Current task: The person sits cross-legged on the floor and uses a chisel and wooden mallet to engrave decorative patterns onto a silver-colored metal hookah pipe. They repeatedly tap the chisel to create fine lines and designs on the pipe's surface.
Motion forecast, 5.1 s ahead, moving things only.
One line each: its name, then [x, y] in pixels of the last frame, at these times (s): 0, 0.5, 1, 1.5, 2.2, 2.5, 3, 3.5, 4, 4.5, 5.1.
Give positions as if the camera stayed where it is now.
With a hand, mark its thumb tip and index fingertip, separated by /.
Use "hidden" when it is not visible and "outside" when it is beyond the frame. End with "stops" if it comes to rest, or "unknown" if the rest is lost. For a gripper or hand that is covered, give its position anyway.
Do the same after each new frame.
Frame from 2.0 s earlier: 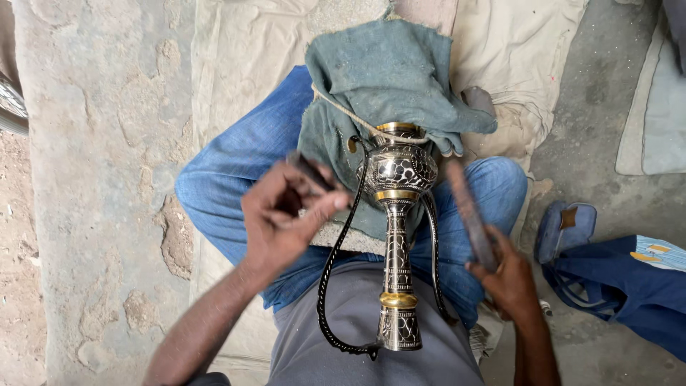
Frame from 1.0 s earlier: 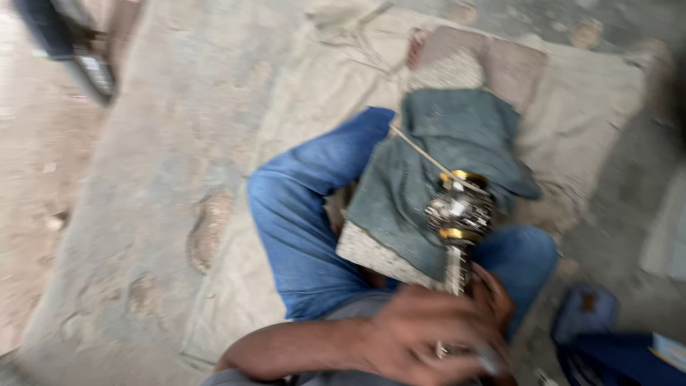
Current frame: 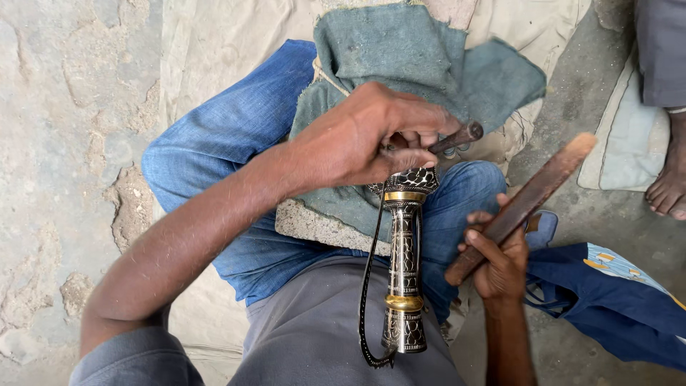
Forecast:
wooden mallet stick: [520, 209] [608, 275] [539, 232] [583, 244] [528, 239] [597, 245] [526, 239] [620, 292] [519, 245] [581, 158] [594, 111]
metal chisel: [452, 140] [459, 158] [450, 178] [453, 174] [451, 179] [454, 179] [451, 177] [454, 174] [452, 135] [434, 112] [436, 115]
left hand: [435, 163]/[447, 139] [436, 179]/[472, 150] [434, 186]/[470, 165] [434, 185]/[465, 163] [434, 186]/[472, 167] [431, 187]/[472, 169] [431, 187]/[474, 165] [424, 186]/[467, 164] [437, 160]/[464, 118] [428, 141]/[433, 106] [428, 146]/[440, 100]
right hand: [471, 228]/[498, 187] [534, 278]/[569, 251] [531, 287]/[567, 257] [539, 282]/[571, 268] [515, 280]/[546, 259] [510, 278]/[539, 261] [515, 280]/[546, 263] [523, 272]/[560, 255] [474, 276]/[492, 240] [559, 226]/[596, 172] [592, 181]/[585, 147]

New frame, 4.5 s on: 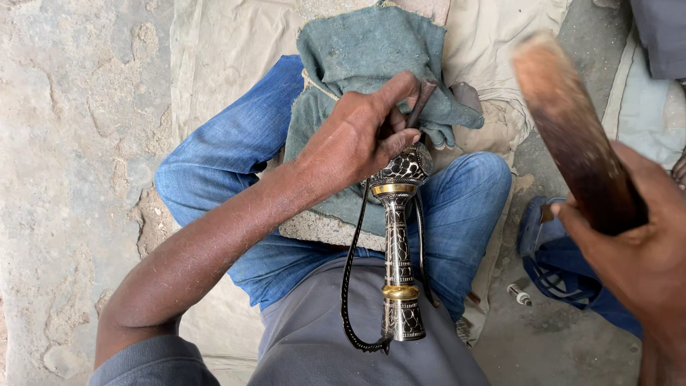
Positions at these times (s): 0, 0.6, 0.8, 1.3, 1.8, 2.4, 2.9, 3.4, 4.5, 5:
wooden mallet stick: [577, 137] [589, 89] [630, 79] [664, 123] [652, 125] [613, 197] [583, 173] [592, 172] [540, 184] [618, 168]
metal chisel: [419, 107] [421, 110] [422, 112] [423, 111] [426, 117] [435, 151] [438, 153] [441, 154] stops
left hand: [417, 136]/[417, 101] [418, 141]/[423, 95] [418, 143]/[423, 99] [418, 140]/[426, 92] [422, 144]/[432, 102] [421, 170]/[448, 134] [427, 172]/[454, 138] [426, 175]/[458, 138] stops
right hand: [563, 209]/[594, 150] [596, 160]/[585, 127] [591, 165]/[587, 150] [592, 168]/[594, 151] [587, 187]/[601, 166] [534, 245]/[557, 223] [559, 211]/[574, 197] [550, 215]/[569, 204] [564, 210]/[585, 196] [565, 207]/[585, 192]

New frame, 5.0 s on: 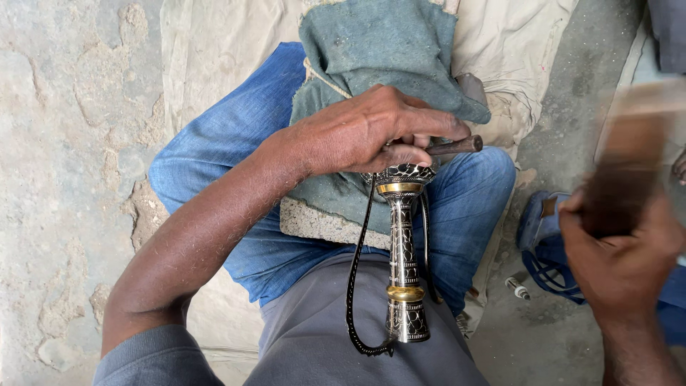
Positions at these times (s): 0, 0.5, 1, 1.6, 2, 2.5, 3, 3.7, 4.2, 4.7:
wooden mallet stick: [627, 163] [643, 164] [636, 172] [578, 126] [582, 88] [626, 81] [578, 110] [548, 138] [622, 130] [543, 164]
metal chisel: [451, 147] [453, 147] [446, 127] [431, 112] [421, 105] [424, 106] [432, 113] [442, 122] [449, 128] [453, 137]
left hand: [437, 169]/[469, 134] [434, 167]/[468, 136] [436, 154]/[459, 115] [424, 141]/[421, 112] [418, 140]/[423, 94] [423, 140]/[427, 99] [428, 146]/[438, 103] [431, 154]/[450, 107] [435, 156]/[460, 113] [436, 162]/[467, 122]
right hand: [571, 202]/[592, 187] [561, 204]/[581, 177] [552, 207]/[577, 192] [592, 196]/[608, 163] [597, 169]/[599, 141] [595, 161]/[606, 115] [588, 173]/[598, 134] [572, 189]/[587, 163] [560, 199]/[581, 177] [555, 198]/[581, 178]

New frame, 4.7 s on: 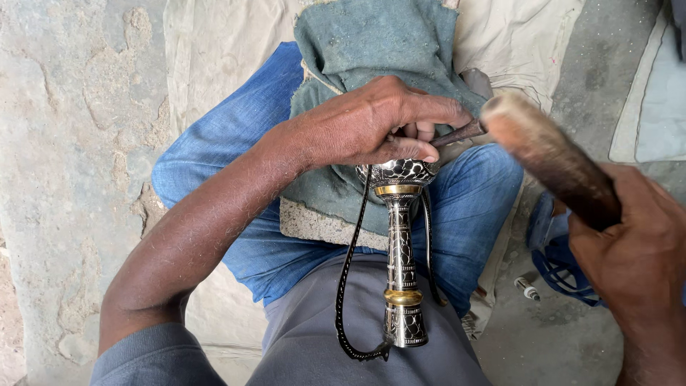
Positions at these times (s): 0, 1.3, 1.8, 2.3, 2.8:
wooden mallet stick: [553, 161] [649, 191] [619, 161] [585, 174] [605, 171]
metal chisel: [457, 134] [463, 134] [464, 138] [466, 144] [465, 147]
left hand: [440, 160]/[471, 118] [446, 163]/[460, 129] [445, 164]/[462, 133] [445, 167]/[483, 130] [443, 168]/[480, 137]
right hand: [566, 196]/[594, 175] [578, 208]/[609, 189] [564, 215]/[591, 195] [561, 214]/[591, 193] [562, 213]/[596, 190]

